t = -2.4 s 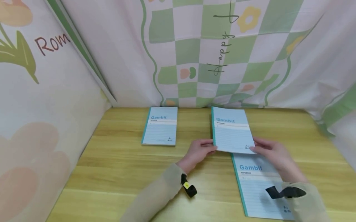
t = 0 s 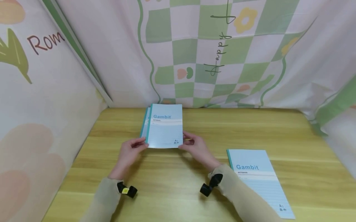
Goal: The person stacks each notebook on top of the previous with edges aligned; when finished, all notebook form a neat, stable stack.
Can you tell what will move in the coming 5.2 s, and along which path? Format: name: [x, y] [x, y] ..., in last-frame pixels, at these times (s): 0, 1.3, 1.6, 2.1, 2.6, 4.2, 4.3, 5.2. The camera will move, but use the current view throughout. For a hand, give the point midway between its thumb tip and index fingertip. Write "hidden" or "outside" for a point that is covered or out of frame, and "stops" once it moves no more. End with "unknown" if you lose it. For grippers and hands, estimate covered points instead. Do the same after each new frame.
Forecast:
light blue Gambit notebook: [166, 125] [158, 125] stops
left hand: [155, 141] [147, 137] [147, 137] [147, 137] [147, 137] [219, 159] [225, 161] [245, 168]
right hand: [187, 139] [178, 137] [178, 137] [178, 136] [178, 137] [278, 150] unknown

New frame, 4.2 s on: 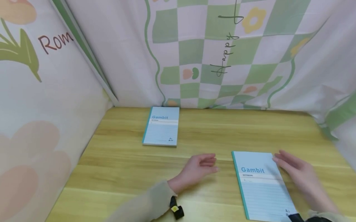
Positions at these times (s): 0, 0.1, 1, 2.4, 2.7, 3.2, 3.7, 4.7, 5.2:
light blue Gambit notebook: [263, 184] [263, 184] [264, 183] [269, 184] [251, 178] [234, 162] [223, 153] [196, 141] [178, 139]
left hand: [224, 161] [230, 163] [250, 171] [249, 164] [235, 157] [219, 147] [210, 146] [183, 150] [166, 147]

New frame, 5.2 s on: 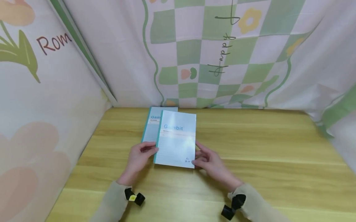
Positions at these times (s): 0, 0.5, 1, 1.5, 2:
light blue Gambit notebook: [176, 138] [167, 126] [162, 121] [160, 125] [161, 125]
left hand: [165, 146] [156, 135] [152, 128] stops
right hand: [201, 151] [191, 139] [184, 133] stops

